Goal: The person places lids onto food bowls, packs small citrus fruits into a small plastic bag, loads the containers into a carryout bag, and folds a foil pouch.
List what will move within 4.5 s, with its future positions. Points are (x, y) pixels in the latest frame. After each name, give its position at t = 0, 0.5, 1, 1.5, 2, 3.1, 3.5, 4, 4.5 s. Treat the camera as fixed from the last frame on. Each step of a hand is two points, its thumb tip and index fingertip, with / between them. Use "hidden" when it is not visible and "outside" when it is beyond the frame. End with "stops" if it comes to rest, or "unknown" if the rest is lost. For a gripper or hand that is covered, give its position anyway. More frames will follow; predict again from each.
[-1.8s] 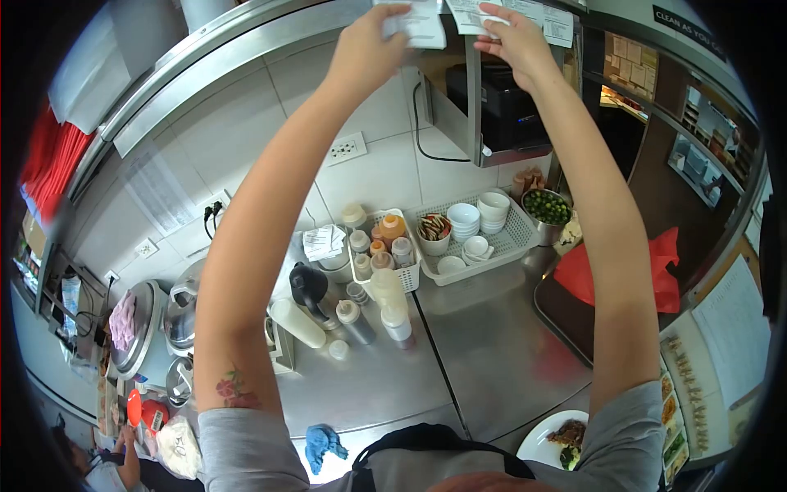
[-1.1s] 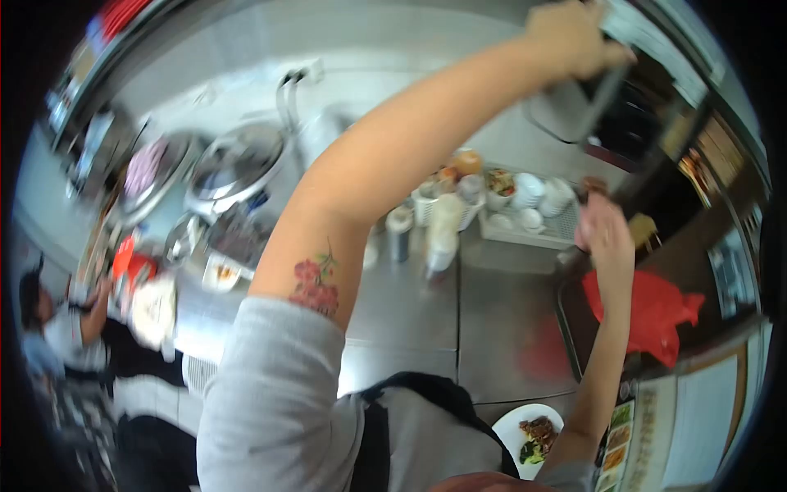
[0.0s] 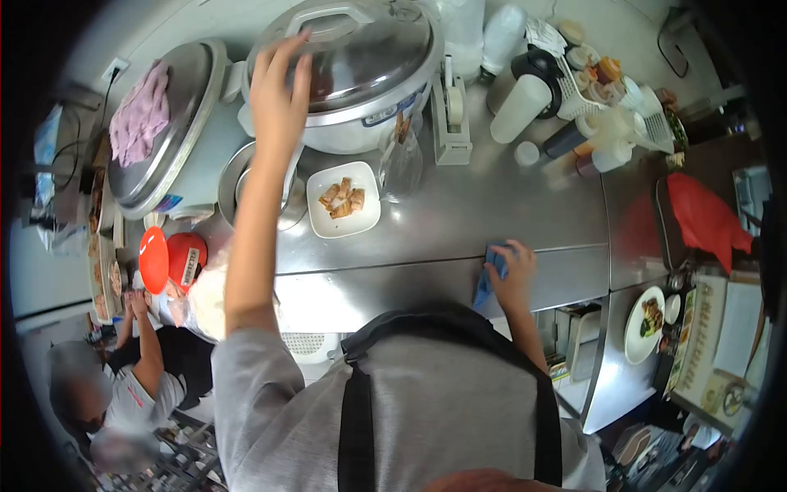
blue cloth: (491, 273) (537, 231) (447, 230) (509, 258) stops
translucent squeeze bottle without cap: (520, 108) (520, 108) (520, 108) (513, 150) (367, 383) (178, 362) (304, 421) (388, 440) (411, 471)
pink cloth: (139, 114) (139, 114) (139, 114) (139, 114) (139, 114) (233, 368) (231, 279) (320, 381) (306, 371)
left hand: (307, 60)/(309, 35) (349, 192)/(336, 170) (554, 154)/(559, 121) (559, 200)/(554, 136) (366, 396)/(351, 405) (239, 406)/(225, 386) (342, 471)/(334, 423) (437, 463)/(402, 454) (440, 490)/(405, 473)
right hand: (496, 262)/(498, 248) (553, 235)/(556, 225) (458, 253)/(456, 244) (568, 251)/(567, 240) (324, 299)/(301, 284) (237, 426)/(217, 408) (272, 386)/(255, 370) (361, 479)/(347, 466) (341, 475)/(333, 458)

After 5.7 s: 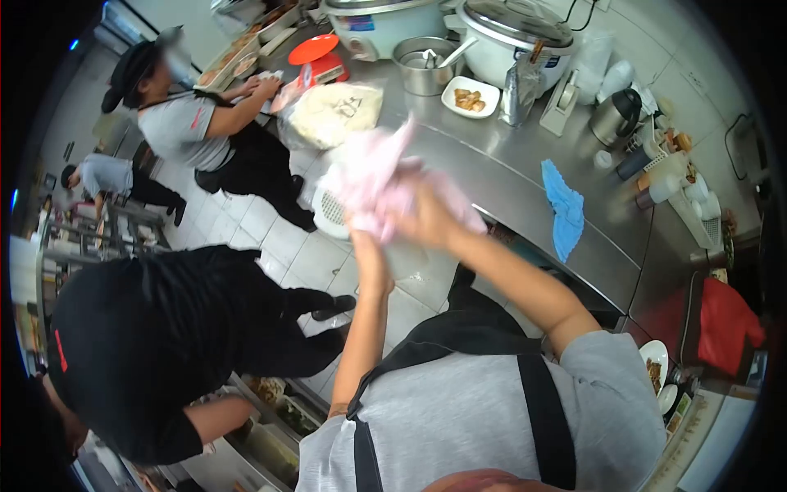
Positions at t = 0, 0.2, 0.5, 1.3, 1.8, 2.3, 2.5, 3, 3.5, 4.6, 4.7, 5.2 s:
blue cloth: (564, 209) (564, 209) (564, 209) (564, 209) (564, 209) (564, 209) (563, 190) stops
translucent squeeze bottle without cap: (341, 167) (336, 156) (317, 146) (429, 95) (510, 120) stops
pink cloth: (384, 182) (368, 211) (462, 155) outside stops
silver foil pouch: (521, 89) (521, 89) (521, 89) (521, 89) (521, 89) (521, 89) (522, 86) (607, 41) (586, 123) (589, 115) (590, 115) (585, 108)
wooden clothespin: (536, 50) (536, 50) (536, 50) (538, 50) (584, 49) (593, 212) (595, 222) stops
left hand: (373, 217)/(364, 198) (360, 177)/(379, 162) (302, 147)/(331, 141) (425, 108)/(432, 88) (501, 133)/(504, 107) (529, 54)/(522, 40) (539, 59)/(530, 55) outside (551, 55)/(553, 61) (527, 59)/(535, 63) (525, 58)/(534, 62) (516, 59)/(526, 61)
right hand: (385, 219)/(378, 201) (401, 238)/(387, 216) (483, 79)/(464, 73) (528, 34)/(549, 49) (577, 33)/(588, 58) (601, 188)/(603, 202) (566, 194)/(570, 196) (630, 120)/(620, 105) (621, 168)/(623, 165) (606, 94)/(645, 107) (606, 93)/(644, 103) (600, 73)/(633, 76)

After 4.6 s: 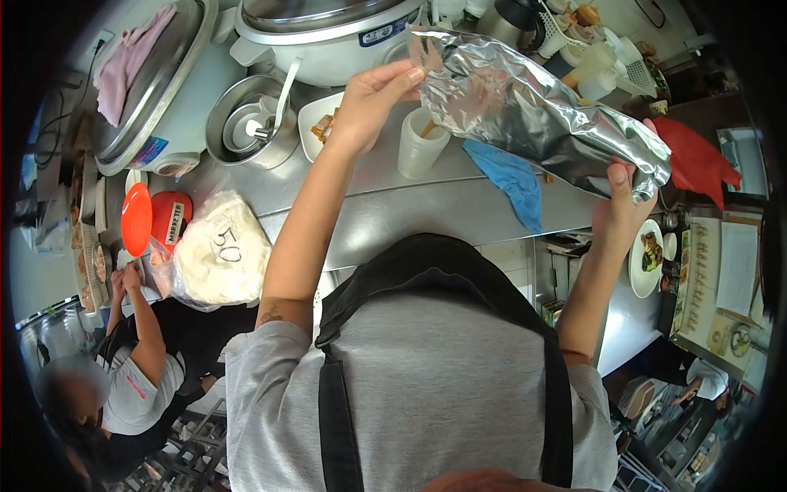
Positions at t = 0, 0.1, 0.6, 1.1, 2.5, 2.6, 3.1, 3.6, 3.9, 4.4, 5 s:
silver foil pouch: (535, 111) (538, 111) (532, 109) (522, 106) (520, 108) (518, 106) (514, 102) (521, 102) (521, 104) (517, 76) (515, 81)
left hand: (415, 73)/(427, 67) (413, 74)/(424, 67) (398, 83)/(411, 73) (390, 92)/(402, 84) (397, 105)/(398, 90) (399, 108)/(398, 92) (389, 107)/(392, 89) (439, 70)/(454, 43) (434, 59)/(442, 50) (414, 47)/(417, 44) (429, 38)/(429, 35)
right hand: (613, 161)/(645, 124) (614, 158)/(646, 121) (609, 131)/(645, 100) (593, 109)/(630, 76) (587, 100)/(620, 69) (588, 95)/(617, 65) (584, 86)/(612, 59) (595, 110)/(624, 61) (593, 117)/(629, 78) (595, 158)/(647, 125) (607, 150)/(634, 128)

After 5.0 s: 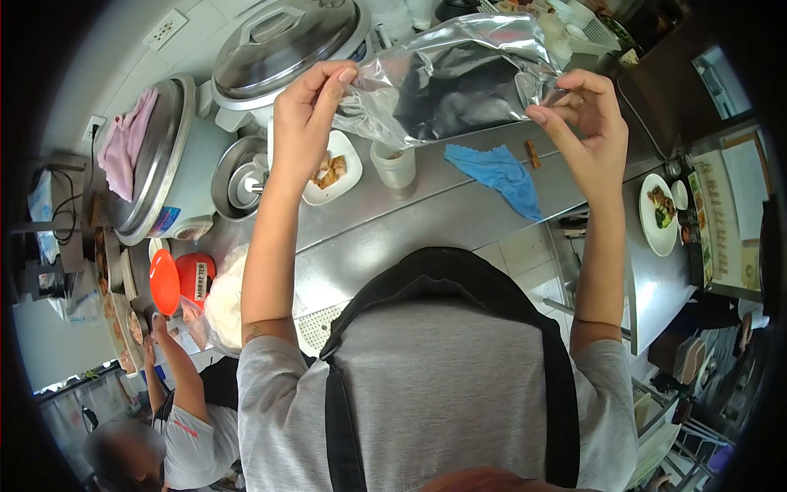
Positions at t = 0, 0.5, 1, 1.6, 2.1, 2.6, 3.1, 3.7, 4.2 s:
silver foil pouch: (449, 82) (451, 83) (452, 99) (435, 81) (429, 79) (415, 79) (402, 78) (398, 73) (403, 71)
left hand: (349, 76)/(353, 72) (365, 70)/(359, 43) (505, 65)/(499, 22) (491, 49)/outside (495, 37)/outside (458, 33)/(454, 13) (429, 35)/(433, 41) (396, 32)/(406, 33) (400, 30)/(410, 29)
right hand: (536, 111)/(554, 78) (536, 118)/(555, 84) (532, 121)/(552, 86) (526, 111)/(542, 107) (505, 74)/(521, 36) (496, 49)/(501, 35) (488, 45)/(495, 35) (481, 64)/(489, 28) (486, 68)/(487, 51)

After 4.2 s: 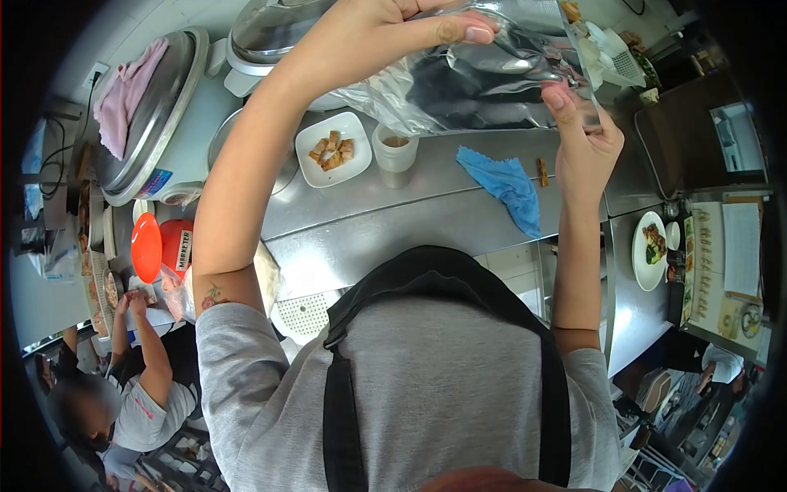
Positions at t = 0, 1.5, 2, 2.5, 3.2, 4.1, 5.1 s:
silver foil pouch: (465, 76) (444, 75) (442, 65) (437, 64) (436, 51) (517, 86) (520, 73)
left hand: (483, 36)/(488, 36) (493, 28)/(490, 28) (481, 16)/(474, 20) (484, 28)/(467, 27) (336, 102)/(286, 58) (446, 163)/(415, 115) (462, 72)/(465, 61)
right hand: (548, 97)/(550, 78) (519, 49)/(519, 30) (522, 72)/(528, 44) (483, 88)/(473, 80) (461, 92)/(454, 90) (545, 122)/(535, 114) (527, 126)/(516, 130)

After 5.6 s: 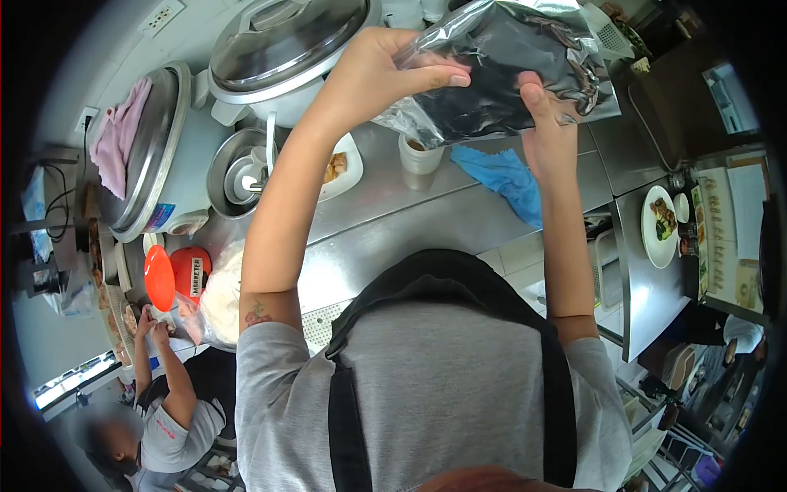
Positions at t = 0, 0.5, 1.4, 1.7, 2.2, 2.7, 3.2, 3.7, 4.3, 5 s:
silver foil pouch: (494, 71) (489, 69) (477, 66) (479, 67) (479, 68) (485, 67) (498, 74) (495, 74) (482, 67) (482, 66)
left hand: (460, 80)/(460, 71) (445, 72)/(447, 71) (419, 63)/(414, 31) (357, 97)/(367, 70) (386, 105)/(387, 94) (399, 106)/(402, 95) (403, 102)/(410, 91) (400, 102)/(402, 89) (408, 119)/(407, 101) (413, 122)/(404, 105)
right hand: (524, 91)/(516, 75) (491, 113)/(483, 103) (454, 125)/(447, 116) (457, 121)/(451, 114) (454, 124)/(449, 116) (447, 116)/(443, 106) (452, 120)/(446, 111) (441, 120)/(438, 111) (433, 119)/(432, 110) (430, 123)/(449, 96)

